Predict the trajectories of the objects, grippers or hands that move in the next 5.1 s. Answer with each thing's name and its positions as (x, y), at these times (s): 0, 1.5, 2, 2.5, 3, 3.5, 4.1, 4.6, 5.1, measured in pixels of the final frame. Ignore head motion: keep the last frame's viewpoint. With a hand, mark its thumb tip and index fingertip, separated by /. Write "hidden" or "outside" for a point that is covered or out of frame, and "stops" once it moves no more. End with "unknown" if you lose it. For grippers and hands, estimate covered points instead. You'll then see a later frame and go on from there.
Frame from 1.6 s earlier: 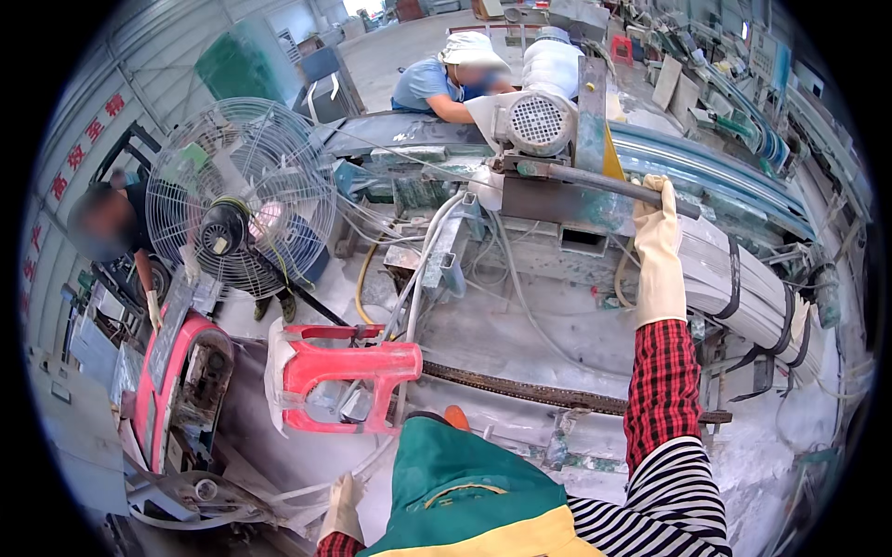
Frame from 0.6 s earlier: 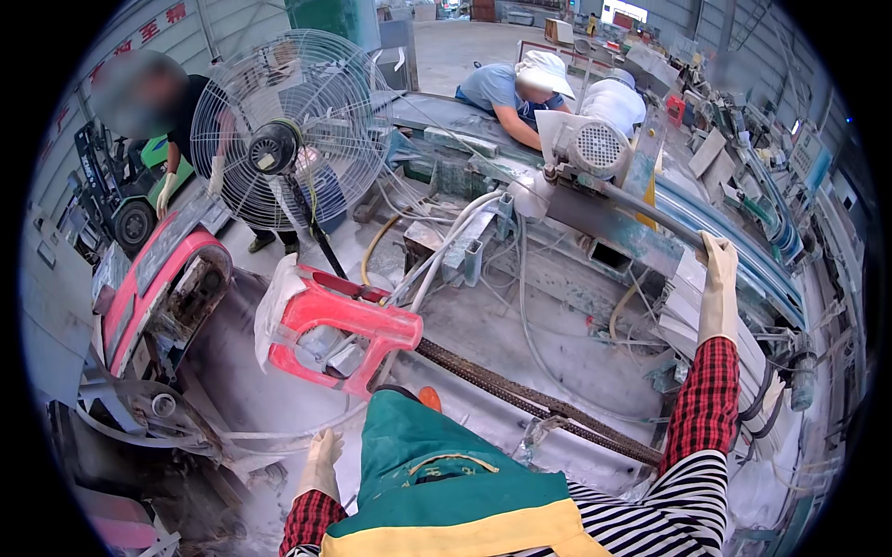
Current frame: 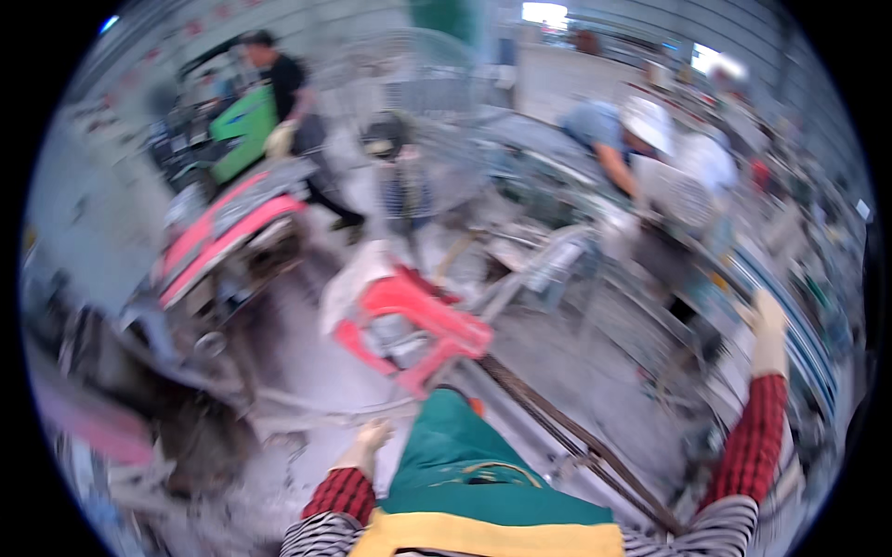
left hand: (387, 421)/(386, 418) (395, 433)/(394, 432) (394, 435)/(393, 434) (394, 438)/(394, 437) (393, 437)/(393, 436) (395, 436)/(393, 434) (379, 440)/(378, 438) (383, 440)/(381, 437) (386, 444)/(385, 439)

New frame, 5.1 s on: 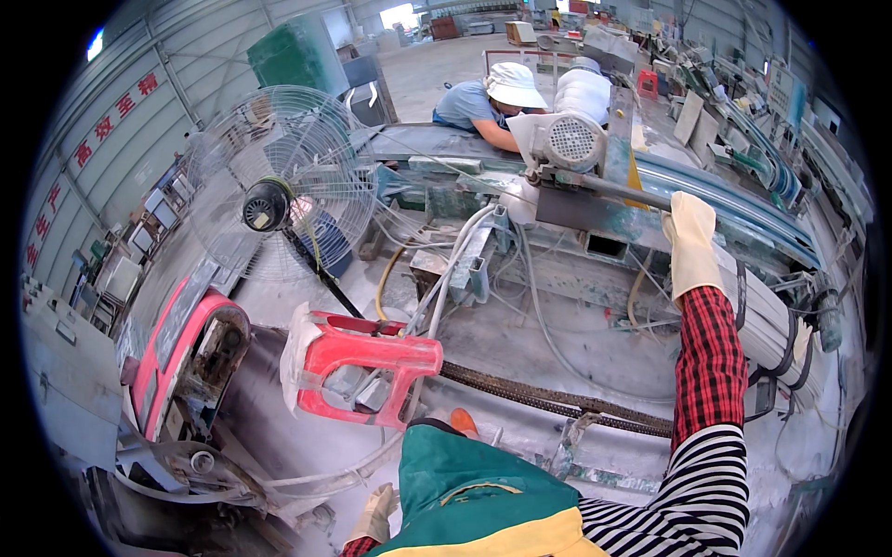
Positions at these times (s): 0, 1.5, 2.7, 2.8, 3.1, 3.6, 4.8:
long metal crank handle: (619, 191) (586, 226) stops
left hand: (391, 488)/(390, 483) (386, 453)/(391, 454) (390, 446)/(394, 449) (390, 446)/(394, 450) (395, 451)/(398, 451) (390, 459)/(392, 458) (386, 466)/(388, 466)
right hand: (675, 211)/(678, 212) (595, 290)/(618, 279) (607, 286)/(610, 294) (607, 286)/(611, 293) (611, 287)/(617, 294) (607, 288)/(614, 290) (611, 294)/(610, 288)

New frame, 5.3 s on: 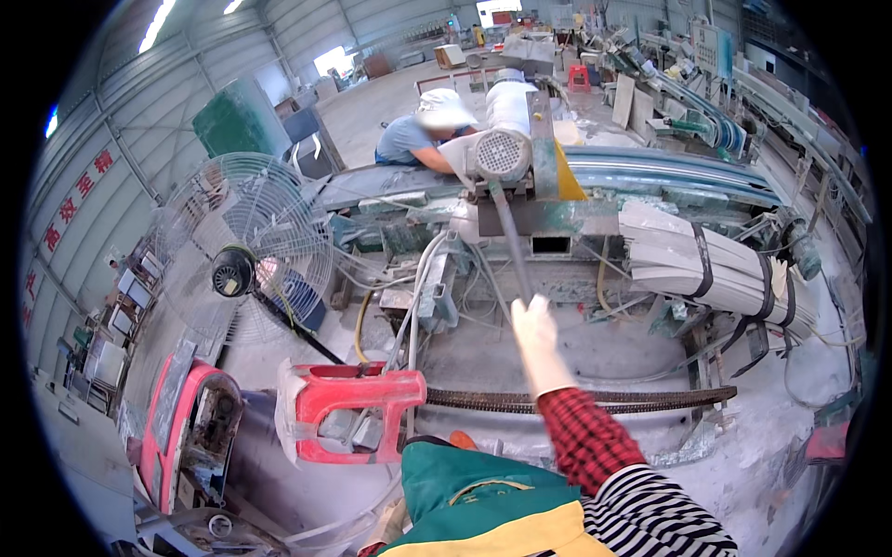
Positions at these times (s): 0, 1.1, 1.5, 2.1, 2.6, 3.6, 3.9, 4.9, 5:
long metal crank handle: (511, 244) (510, 253) (518, 252) (456, 255) (417, 238) (498, 269) (491, 259) (436, 174) (467, 162)
left hand: (395, 494)/(399, 496) (476, 368)/(477, 357) (540, 324)/(552, 324) (391, 303)/(409, 298) (333, 210)/(341, 204) (477, 372)/(478, 371) (456, 377)/(464, 367) (424, 86)/(430, 96) (483, 69)/(481, 76)
right hand: (520, 300)/(536, 305) (508, 310)/(521, 316) (512, 304)/(520, 318) (474, 268)/(473, 273) (610, 209)/(615, 204) (577, 283)/(571, 289) (458, 271)/(455, 271) (608, 200)/(612, 195) (607, 198)/(611, 190)

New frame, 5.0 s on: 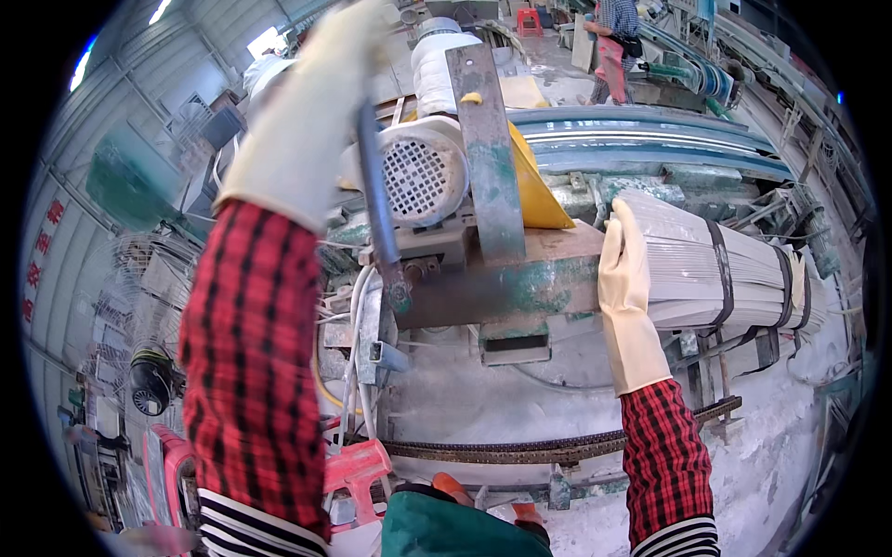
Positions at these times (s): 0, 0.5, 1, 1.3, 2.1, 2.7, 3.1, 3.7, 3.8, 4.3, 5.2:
long metal crank handle: (375, 192) (531, 315) (433, 337) (440, 357) (316, 268) (543, 265) (452, 344) (439, 357) (447, 351) (466, 346) (353, 179)
left hand: (376, 19)/(380, 32) (568, 426)/(566, 423) (420, 499)/(436, 490) (412, 470)/(435, 448) (212, 191)/(213, 216) (715, 285)/(699, 279) (493, 479)/(513, 464) (440, 447)/(451, 425) (414, 433)/(435, 415) (413, 427)/(429, 414) (269, 48)/(285, 62)
right hand: (620, 226)/(625, 208) (697, 321)/(683, 306) (403, 390)/(407, 380) (408, 390)/(415, 381) (616, 232)/(618, 216) (611, 226)/(614, 205) (619, 320)/(625, 294) (414, 405)/(423, 393) (424, 410)/(441, 399) (629, 211)/(631, 211) (602, 221)/(599, 226)

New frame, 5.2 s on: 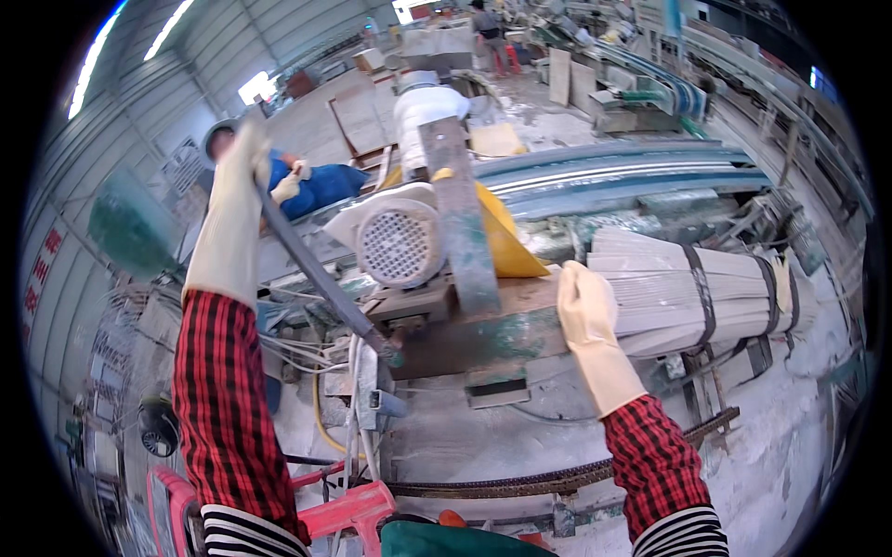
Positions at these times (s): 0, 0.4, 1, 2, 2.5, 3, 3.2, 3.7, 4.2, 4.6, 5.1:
long metal crank handle: (309, 266) (367, 311) (467, 381) (385, 421) (382, 402) (330, 392) (291, 343) (471, 310) (461, 383) (433, 415) (381, 428)
left hand: (217, 142)/(233, 155) (654, 178)/(627, 168) (614, 450)/(617, 435) (413, 516)/(415, 488) (331, 472)/(326, 456) (246, 398)/(253, 386) (199, 266)/(216, 260) (647, 229)/(618, 219) (552, 482)/(550, 478) (471, 527)/(472, 521) (337, 497)/(363, 467)
right hand: (548, 274)/(547, 277) (566, 270)/(563, 266) (630, 322)/(627, 304) (358, 409)/(349, 405) (465, 381)/(457, 359) (562, 285)/(564, 270) (558, 290)/(562, 270) (567, 291)/(577, 266) (637, 379)/(632, 368) (417, 441)/(412, 430) (366, 411)/(355, 408)

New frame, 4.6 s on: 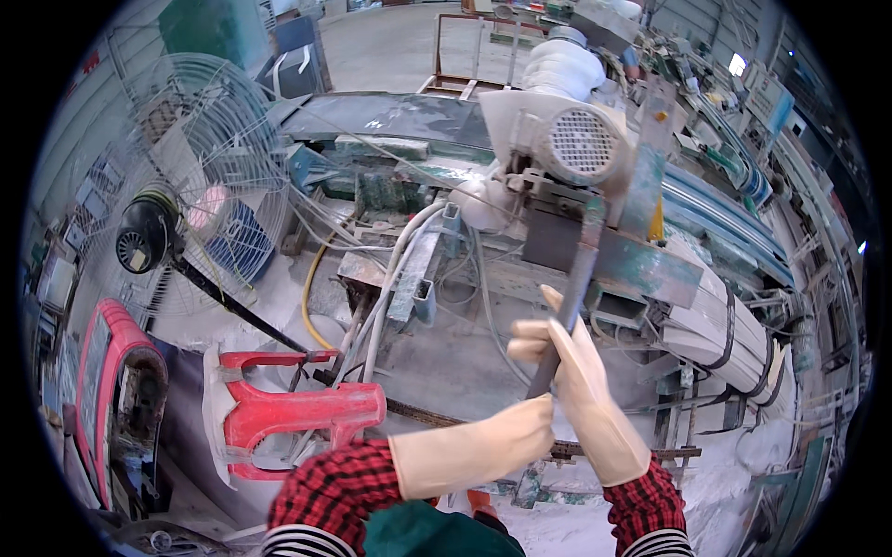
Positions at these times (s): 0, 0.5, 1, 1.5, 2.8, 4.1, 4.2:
long metal crank handle: (570, 306) (533, 293) (490, 264) (479, 150) (617, 280) stops
left hand: (528, 446)/(529, 440) (436, 356)/(480, 331) (376, 288)/(394, 271) (466, 22)/(470, 29) (651, 405)/(652, 404) (566, 181)/(573, 151) (564, 182)/(574, 153)
right hand: (565, 319)/(548, 311) (529, 268)/(503, 263) (684, 251)/(690, 236) (676, 248)/(676, 243) (663, 307)/(672, 271) (613, 293)/(620, 289) (611, 292)/(618, 287)

